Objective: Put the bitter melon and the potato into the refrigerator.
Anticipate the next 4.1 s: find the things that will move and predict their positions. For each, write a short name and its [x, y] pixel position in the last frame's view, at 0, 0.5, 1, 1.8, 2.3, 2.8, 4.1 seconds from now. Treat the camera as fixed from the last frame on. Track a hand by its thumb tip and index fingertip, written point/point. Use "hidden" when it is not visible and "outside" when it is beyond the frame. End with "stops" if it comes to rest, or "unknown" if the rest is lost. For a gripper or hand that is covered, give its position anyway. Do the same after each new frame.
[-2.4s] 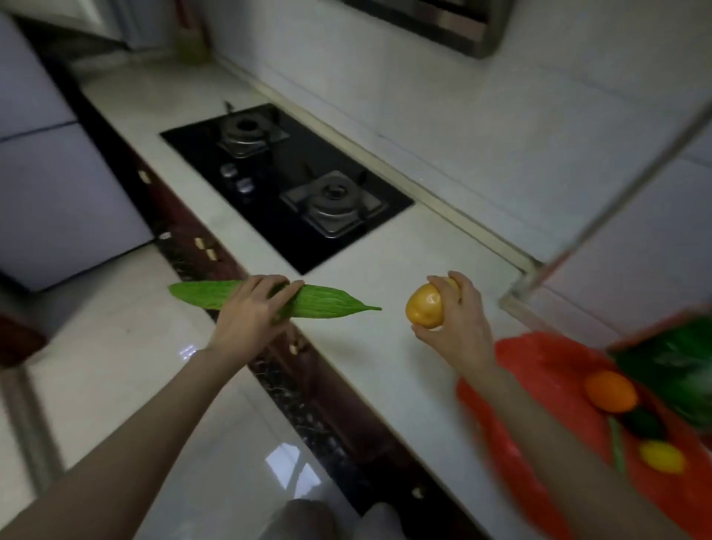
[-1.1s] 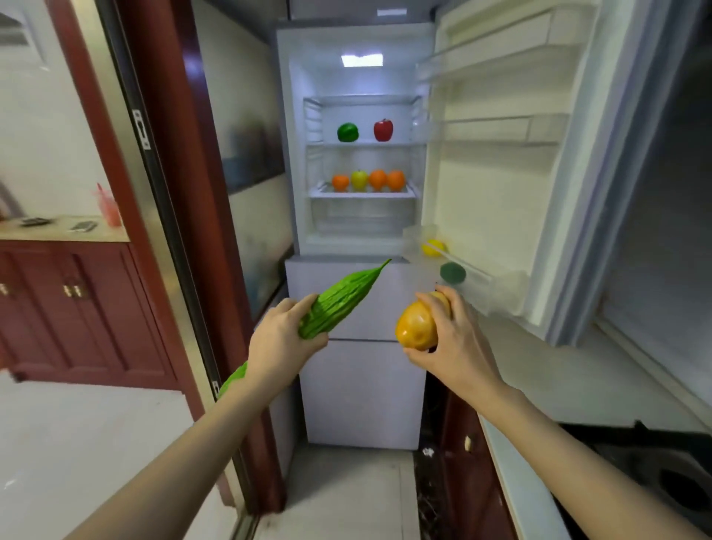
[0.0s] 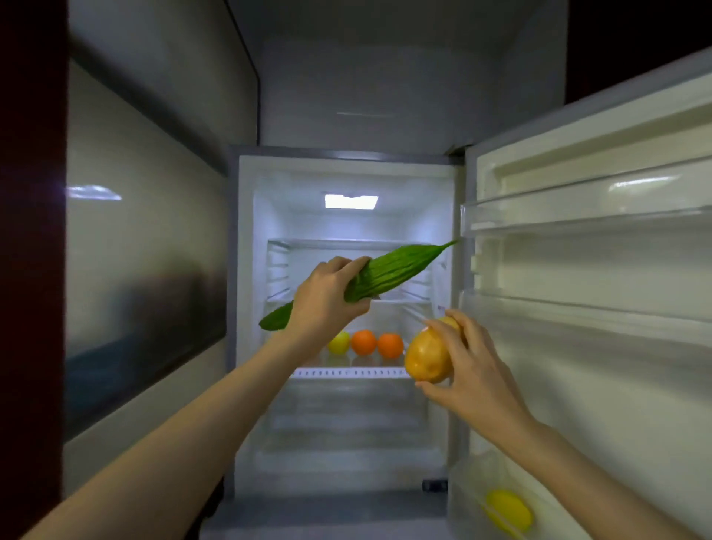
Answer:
green bitter melon: [358, 285] [363, 275] [337, 280] [324, 284] stops
yellow-brown potato: [433, 351] [413, 323] [374, 310] [380, 295] [372, 276] [380, 279] [371, 292]
left hand: [369, 297]/[366, 255] [377, 289]/[375, 259] [352, 287]/[362, 266] [354, 288]/[355, 277] [343, 284]/[340, 267] [335, 283]/[331, 266] [313, 388]/[311, 369]
right hand: [419, 383]/[427, 320] [402, 357]/[410, 304] [371, 336]/[377, 292] [375, 312]/[385, 278] [365, 288]/[381, 263] [373, 289]/[391, 268] [386, 383]/[392, 364]

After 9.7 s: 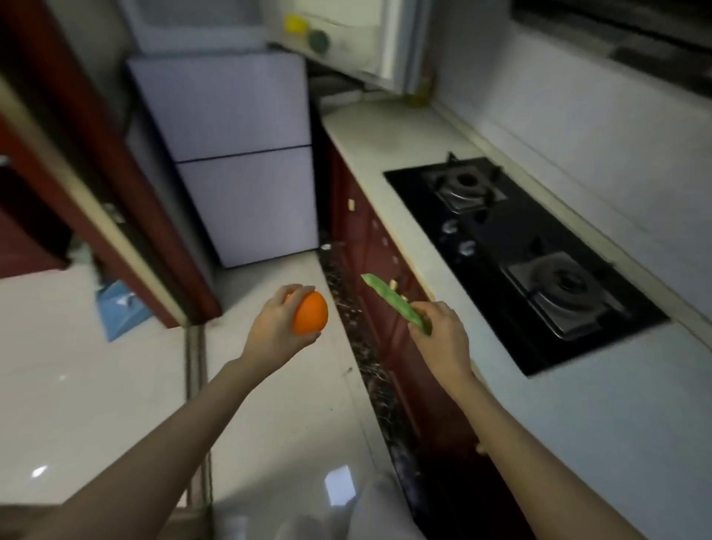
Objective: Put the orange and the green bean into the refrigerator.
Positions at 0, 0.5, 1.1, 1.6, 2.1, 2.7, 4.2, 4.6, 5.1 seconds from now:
orange: [308, 312] [233, 159] [155, 4] outside outside outside outside stops
long green bean pod: [416, 318] [322, 145] outside outside outside outside outside stops
left hand: [322, 334]/[312, 287] [249, 170]/[230, 131] [172, 14]/outside outside outside outside outside outside [212, 25]/[208, 8]
right hand: [412, 325]/[413, 305] [323, 152]/[318, 139] [243, 8]/outside outside outside outside outside outside [239, 11]/outside

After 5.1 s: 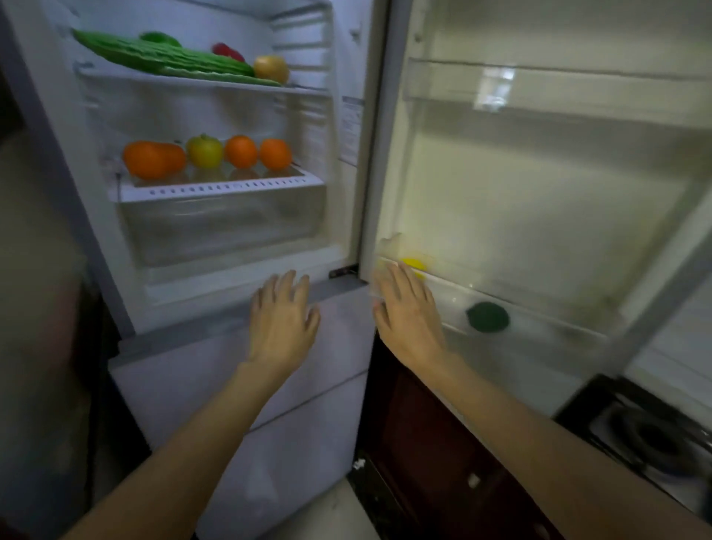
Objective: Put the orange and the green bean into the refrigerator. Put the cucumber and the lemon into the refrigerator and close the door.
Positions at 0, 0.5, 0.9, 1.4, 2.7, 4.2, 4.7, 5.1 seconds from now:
left hand: [312, 312]/[301, 283] outside/[560, 518] outside unknown
right hand: [380, 301]/[380, 275] outside outside unknown

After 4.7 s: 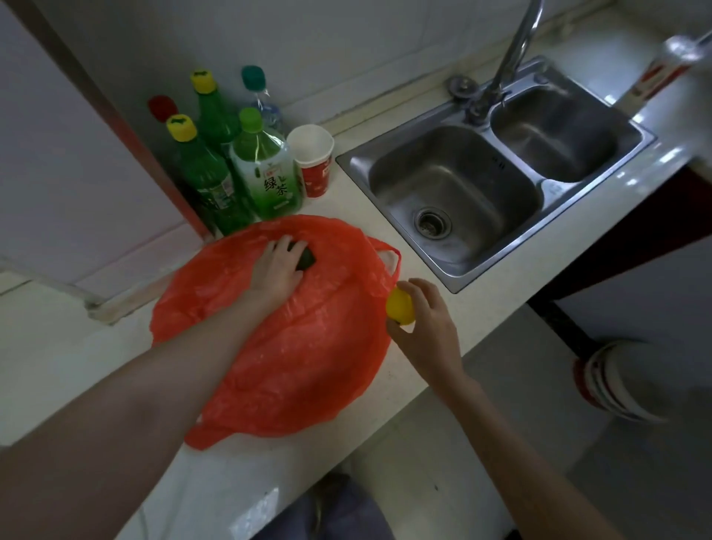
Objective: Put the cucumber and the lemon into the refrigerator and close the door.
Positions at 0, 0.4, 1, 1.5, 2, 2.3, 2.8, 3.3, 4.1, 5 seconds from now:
small dark green lime-shaped cucumber: [300, 257] [245, 297] outside hidden hidden hidden hidden hidden hidden hidden
yellow lemon: [402, 305] [321, 293] outside hidden hidden hidden hidden hidden hidden hidden
left hand: [299, 272]/[303, 241] [254, 311]/[243, 277] outside unknown
right hand: [383, 321]/[398, 282] [311, 313]/[312, 271] outside unknown

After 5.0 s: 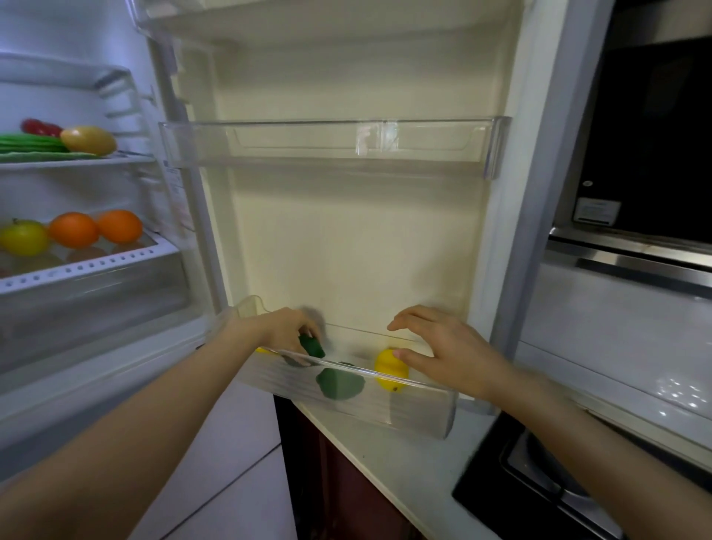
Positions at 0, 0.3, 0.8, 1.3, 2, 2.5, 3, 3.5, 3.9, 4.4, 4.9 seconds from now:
upper refrigerator door: [356, 200] [356, 200] [356, 200] [356, 200] [371, 174] [377, 190] [282, 235] [114, 207] [30, 191] [37, 200] [40, 218]
left hand: [311, 362]/[319, 339] [313, 330]/[311, 304] [326, 377]/[310, 346] [419, 366]/[384, 330] [438, 347]/[409, 300] [435, 400]/[381, 361] outside outside unknown
right hand: [394, 348]/[387, 326] [410, 341]/[405, 315] [469, 378]/[465, 340] [534, 347]/[551, 284] [518, 306]/[553, 231] [522, 349]/[544, 273] [448, 468]/[456, 404] outside outside outside outside

